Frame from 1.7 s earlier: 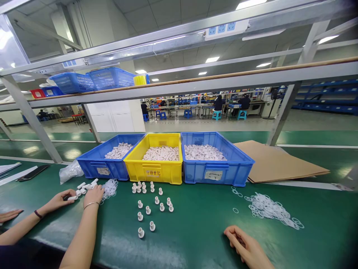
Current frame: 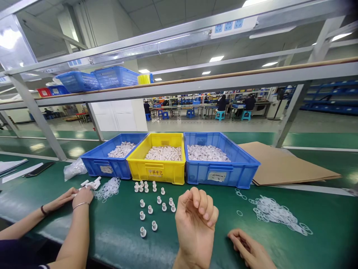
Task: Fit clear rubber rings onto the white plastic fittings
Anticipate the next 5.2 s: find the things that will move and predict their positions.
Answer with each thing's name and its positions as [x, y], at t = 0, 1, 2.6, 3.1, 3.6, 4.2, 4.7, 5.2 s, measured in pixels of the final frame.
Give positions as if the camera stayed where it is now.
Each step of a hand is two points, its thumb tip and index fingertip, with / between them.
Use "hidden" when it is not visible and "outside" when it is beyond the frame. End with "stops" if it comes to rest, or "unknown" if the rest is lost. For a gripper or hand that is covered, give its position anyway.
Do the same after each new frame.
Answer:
white plastic threaded fitting: hidden hidden hidden hidden [182, 141] [208, 207] [226, 228] [244, 236]
clear rubber ring: [239, 213] [239, 213] [239, 213] [239, 213] [239, 213] [236, 217] [232, 222] [253, 228]
left hand: [190, 190]/[195, 209] [149, 192]/[161, 196] unknown

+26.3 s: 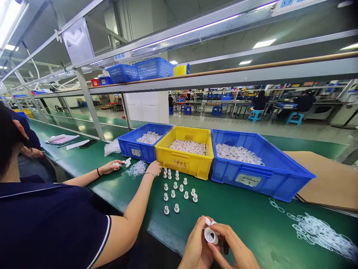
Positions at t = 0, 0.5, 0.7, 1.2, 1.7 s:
white plastic threaded fitting: [210, 235] [225, 229] [216, 231] outside outside
white plastic cap: hidden hidden [254, 227] [302, 252] [309, 265]
white plastic cap: hidden [214, 241] [210, 243] [220, 247] [239, 261]
left hand: [204, 217]/[212, 224] [209, 220]/[213, 224] [207, 221]/[209, 225] [236, 243]/[232, 260] [275, 268]/outside

